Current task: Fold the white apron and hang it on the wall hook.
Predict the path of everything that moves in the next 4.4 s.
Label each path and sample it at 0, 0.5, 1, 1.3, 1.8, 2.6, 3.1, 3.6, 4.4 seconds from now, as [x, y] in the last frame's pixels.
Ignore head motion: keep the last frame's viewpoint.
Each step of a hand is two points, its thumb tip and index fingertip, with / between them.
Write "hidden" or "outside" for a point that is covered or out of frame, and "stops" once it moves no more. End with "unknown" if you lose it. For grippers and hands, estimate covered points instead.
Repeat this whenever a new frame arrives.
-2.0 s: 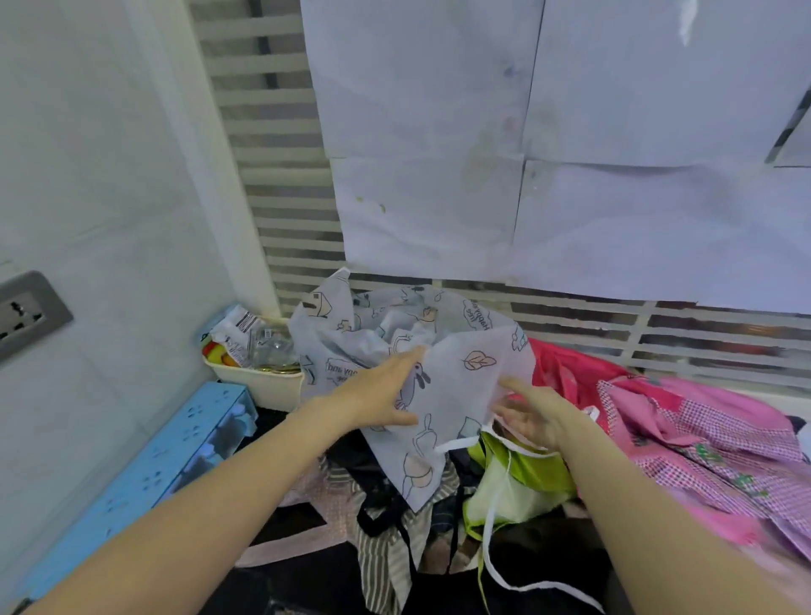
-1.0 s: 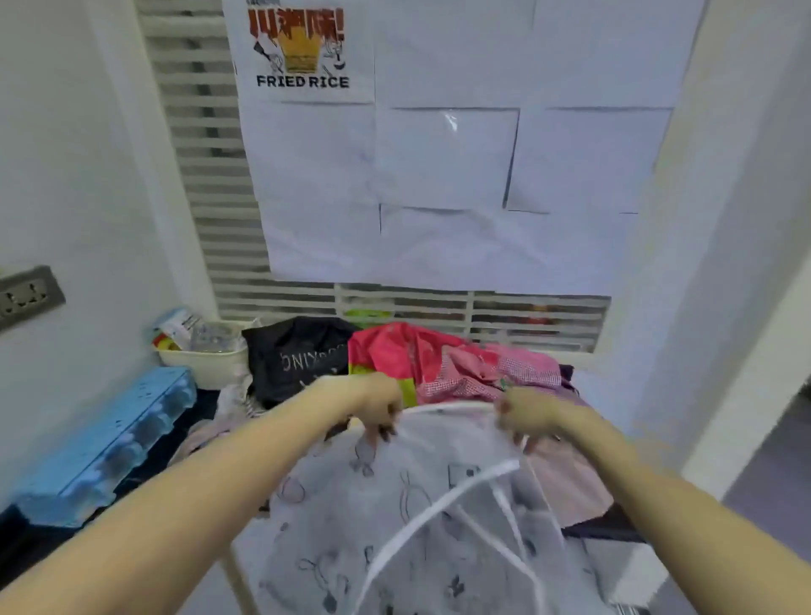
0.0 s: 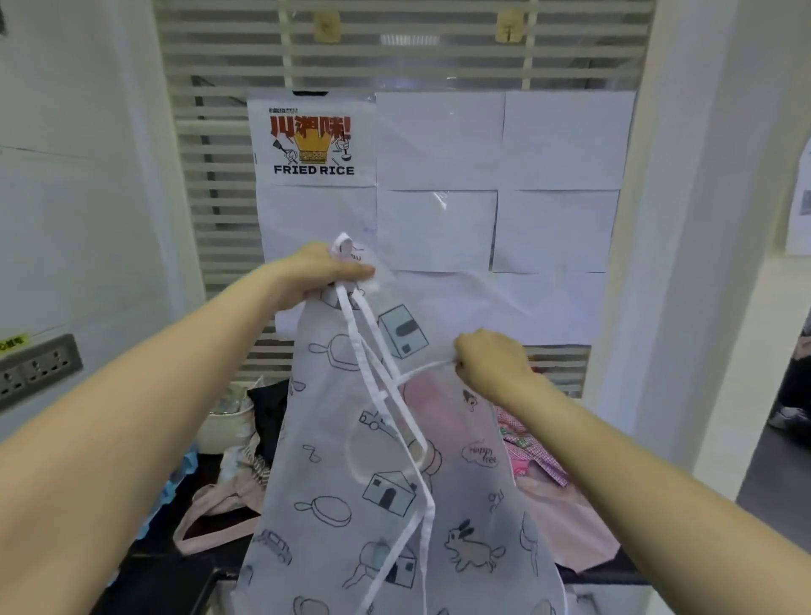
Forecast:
white translucent apron with cartoon print: [405, 520] [425, 478] [440, 507] [466, 481] [506, 437] [386, 413] [417, 428] [408, 448] [404, 446]
left hand: [375, 273]/[360, 280] [342, 280]/[326, 229] [356, 330]/[356, 327] [333, 252]/[344, 259] [401, 300]/[400, 303] [280, 349]/[310, 333] [368, 435]/[379, 404] [360, 438]/[356, 413] [369, 460]/[377, 428]
right hand: [468, 355]/[465, 351] [432, 258]/[437, 274] [460, 381]/[464, 381] [510, 283]/[506, 286] [554, 319]/[557, 318] [376, 346]/[363, 336] [379, 381]/[370, 369] [421, 460]/[423, 416] [439, 442]/[439, 409]

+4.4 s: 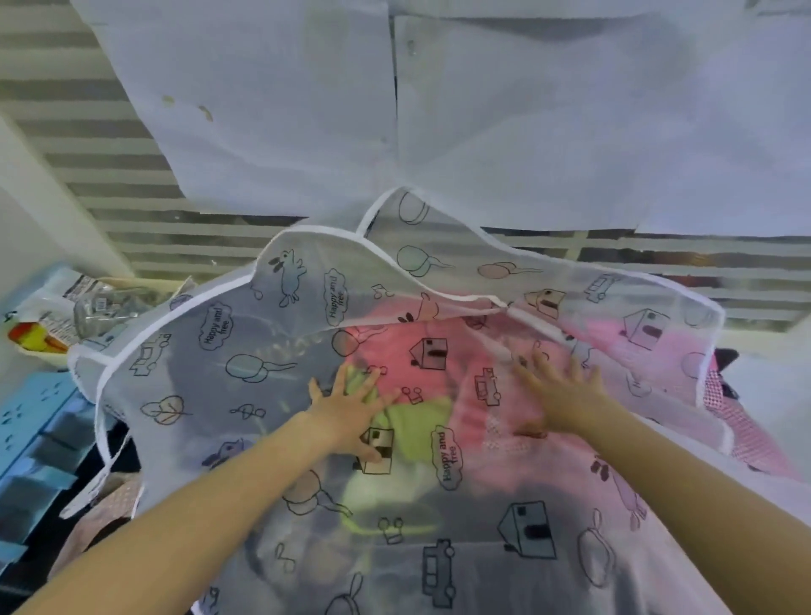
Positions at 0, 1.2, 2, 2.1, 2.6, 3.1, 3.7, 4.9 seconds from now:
white translucent apron with cartoon print: [444, 425] [449, 495] [472, 427] [467, 423] [461, 425] [461, 426] [450, 430] [505, 468]
left hand: [380, 454]/[397, 383] outside [271, 459]/[260, 467] [299, 446]/[300, 429] [481, 600]/[484, 474] [471, 561]/[486, 488] [425, 522]/[433, 500] [393, 535]/[400, 507]
right hand: [510, 424]/[513, 353] outside/[419, 606] [642, 460]/[612, 442] [618, 468]/[593, 454] [588, 492]/[580, 448] outside/[668, 532] outside/[669, 581] [628, 575]/[621, 504]

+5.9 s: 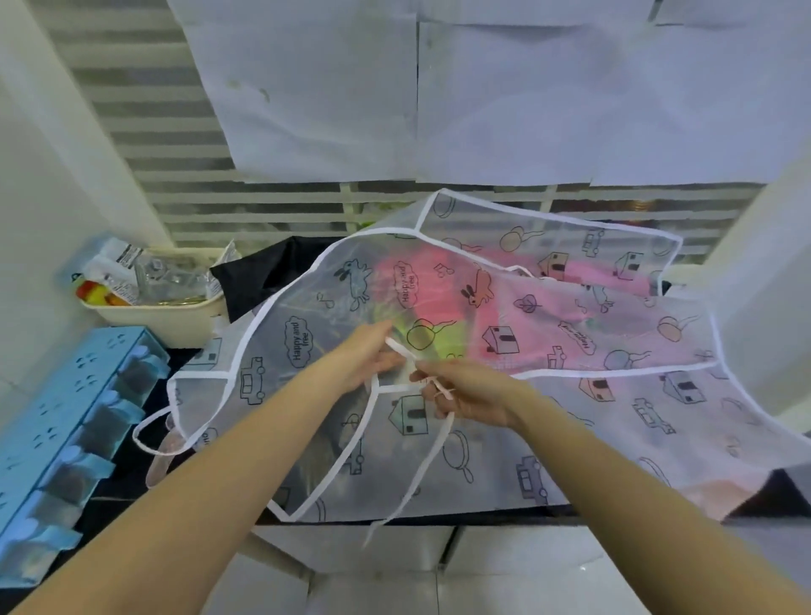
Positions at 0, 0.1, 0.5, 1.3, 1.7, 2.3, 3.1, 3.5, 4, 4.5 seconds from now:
white translucent apron with cartoon print: [475, 355] [464, 371] [474, 357] [486, 360] [482, 362] [486, 362] [484, 355] [487, 348] [493, 336] [486, 346]
left hand: [398, 327]/[406, 334] [399, 340]/[401, 348] [422, 341]/[416, 352] [417, 356]/[417, 363] [416, 357]/[415, 358] [450, 373]/[436, 373] [438, 263]/[456, 244] [447, 257]/[453, 241] [455, 207]/[454, 234] [425, 250]/[428, 241]
right hand: [414, 359]/[410, 380] [462, 366]/[467, 378] [586, 319]/[604, 328] [575, 375]/[562, 368] [566, 391]/[562, 374] [613, 364]/[600, 352] [524, 280]/[515, 270] [504, 271]/[511, 268] [507, 237]/[499, 204] [552, 198]/[552, 190]

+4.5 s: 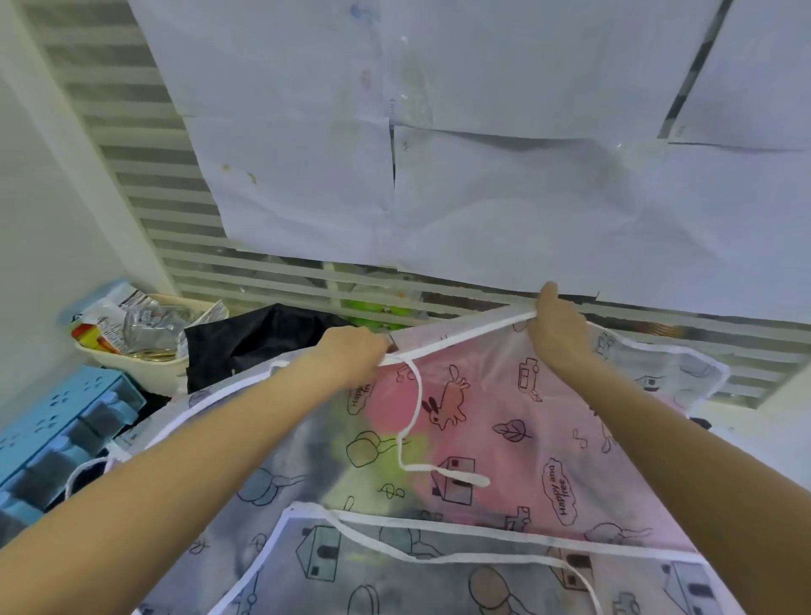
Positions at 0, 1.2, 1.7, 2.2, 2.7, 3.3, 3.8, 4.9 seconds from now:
white translucent apron with cartoon print: [424, 482] [427, 544] [418, 524] [409, 483] [412, 469] [430, 470] [448, 469] [466, 497]
left hand: [376, 356]/[386, 342] [373, 369]/[391, 350] [356, 386]/[362, 376] [327, 335]/[324, 346] [465, 456]/[493, 390] [446, 442]/[487, 394] [434, 415]/[474, 392] [544, 409]/[533, 396]
right hand: [537, 315]/[540, 304] [543, 426]/[545, 413] [485, 384]/[474, 376] [481, 398]/[482, 390] [538, 450]/[535, 394] [578, 468]/[567, 426] [583, 454]/[584, 462] [601, 496]/[603, 507]

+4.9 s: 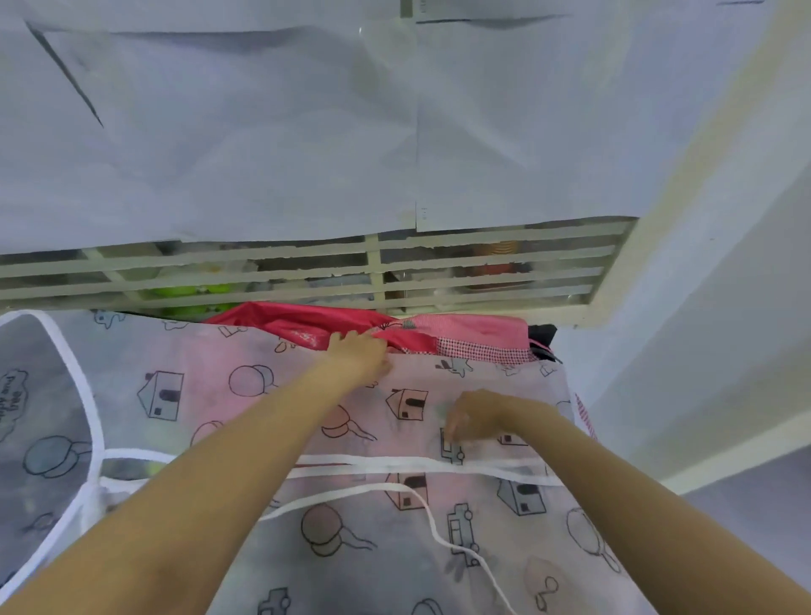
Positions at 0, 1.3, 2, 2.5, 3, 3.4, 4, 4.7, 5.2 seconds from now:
white translucent apron with cartoon print: [317, 476] [321, 486] [338, 476] [339, 486] [359, 480] [355, 479] [336, 496] [285, 505] [244, 471]
left hand: [389, 359]/[382, 346] [376, 369]/[373, 358] [441, 358]/[437, 354] [435, 360]/[431, 356] [458, 363]/[450, 362] [445, 357]/[441, 353] [294, 367]/[288, 376] [116, 391]/[95, 411] outside
right hand: [450, 430]/[455, 439] [463, 346]/[467, 358] [484, 360]/[498, 355] [540, 352]/[538, 335] [551, 356]/[551, 347] [463, 347]/[452, 346] [392, 357]/[394, 362] [255, 366]/[252, 372] [168, 331]/[163, 345]

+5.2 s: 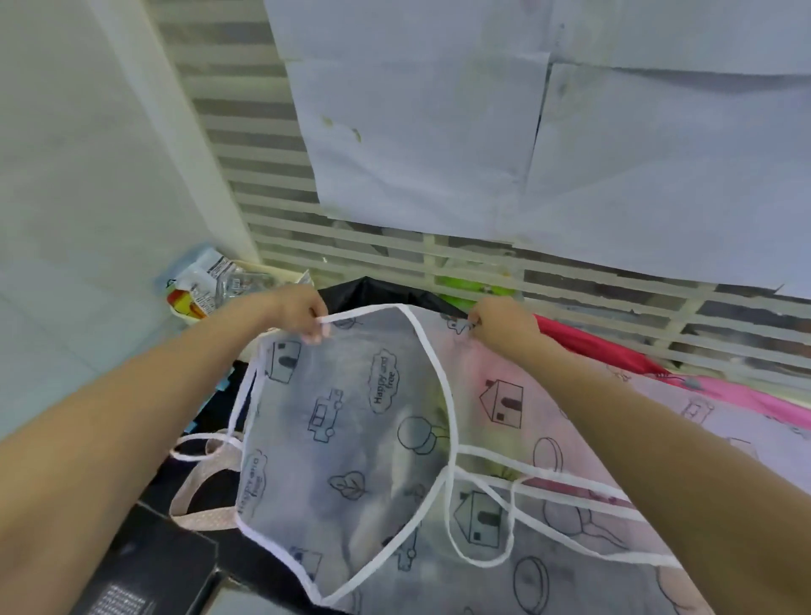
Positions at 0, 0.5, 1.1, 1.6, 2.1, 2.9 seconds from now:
white translucent apron with cartoon print: [539, 476] [500, 473] [504, 489] [504, 477] [507, 477] [522, 477]
left hand: [312, 336]/[318, 338] [462, 478]/[495, 422] [422, 461]/[443, 443] [437, 439]/[435, 438] [434, 434]/[435, 435] [509, 347]/[545, 308]
right hand: [480, 321]/[481, 334] [473, 345]/[465, 318] [484, 442]/[480, 439] [644, 452]/[637, 453] [653, 522]/[644, 509] [706, 439]/[686, 377]

